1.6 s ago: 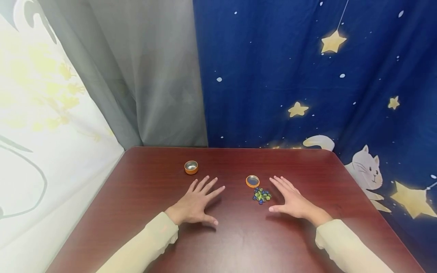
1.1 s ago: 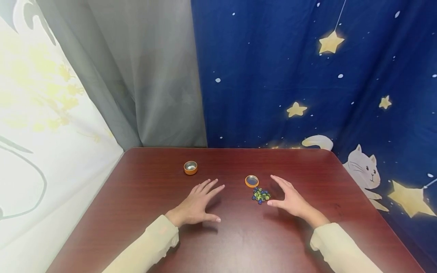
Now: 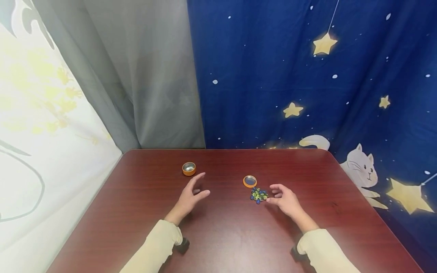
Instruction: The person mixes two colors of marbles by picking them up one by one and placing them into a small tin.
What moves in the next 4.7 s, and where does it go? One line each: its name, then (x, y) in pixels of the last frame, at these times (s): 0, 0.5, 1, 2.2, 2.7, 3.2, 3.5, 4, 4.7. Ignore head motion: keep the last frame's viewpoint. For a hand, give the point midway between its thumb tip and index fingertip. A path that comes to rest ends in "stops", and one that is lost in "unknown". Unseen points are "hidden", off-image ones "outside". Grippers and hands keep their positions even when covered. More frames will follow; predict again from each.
left hand: (202, 183) (198, 183) (191, 180) (180, 170) (181, 169) stops

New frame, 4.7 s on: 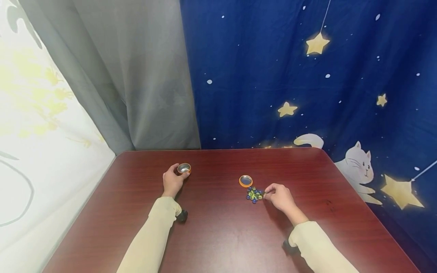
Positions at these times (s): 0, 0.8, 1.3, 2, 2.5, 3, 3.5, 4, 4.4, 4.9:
small round orange tin: (184, 169) (185, 171) (186, 173) (188, 175) (193, 176) (194, 178) (194, 178) (196, 179) (197, 180) (199, 181)
yellow-green glass marble: (264, 194) (264, 191) (263, 190) (260, 190) (259, 190) (259, 190) (256, 190) (253, 189) (250, 190) (247, 190)
left hand: (179, 169) (180, 171) (181, 173) (184, 176) (188, 177) (189, 178) (190, 179) (192, 180) stops
right hand: (262, 196) (262, 191) (260, 190) (257, 190) (257, 189) (256, 190) (252, 190) (250, 189) (247, 189) (243, 190)

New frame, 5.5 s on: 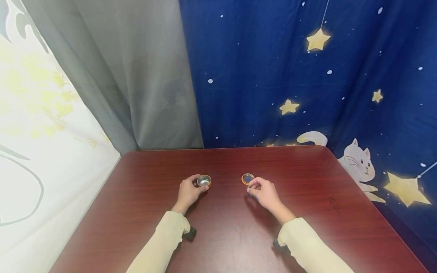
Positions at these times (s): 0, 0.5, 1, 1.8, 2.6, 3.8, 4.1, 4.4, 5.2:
yellow-green glass marble: (248, 190) (245, 190) (242, 191) (236, 191) (226, 190) (217, 190) (215, 190) (213, 189) (211, 186)
right hand: (245, 189) (243, 191) (238, 192) (233, 191) (222, 191) (214, 189) (211, 189) (210, 189) (207, 187)

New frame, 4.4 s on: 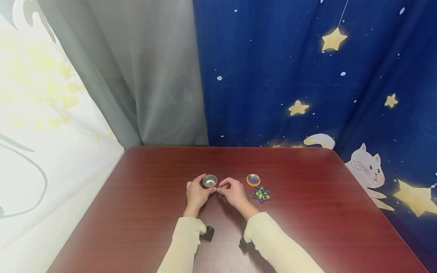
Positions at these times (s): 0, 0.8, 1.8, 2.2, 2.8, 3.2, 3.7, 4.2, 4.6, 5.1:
right hand: (215, 189) (212, 187) (210, 184) (210, 184) (210, 185) (210, 187) (210, 189) (218, 191) (223, 192) (229, 191)

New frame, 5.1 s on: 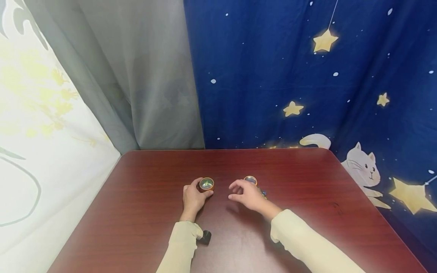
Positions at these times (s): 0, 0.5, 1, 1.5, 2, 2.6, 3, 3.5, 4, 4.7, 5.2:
right hand: (226, 194) (234, 193) (240, 192) (245, 194) (253, 193) (260, 194) stops

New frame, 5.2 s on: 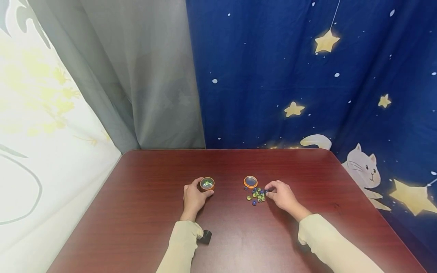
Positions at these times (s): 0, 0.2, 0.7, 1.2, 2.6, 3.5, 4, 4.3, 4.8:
blue glass marble: (266, 191) (264, 190) (257, 185) (244, 183) (213, 184) hidden hidden hidden hidden
right hand: (263, 193) (262, 190) (253, 186) (240, 184) (209, 185) (211, 175) (214, 167) (215, 168) (217, 170)

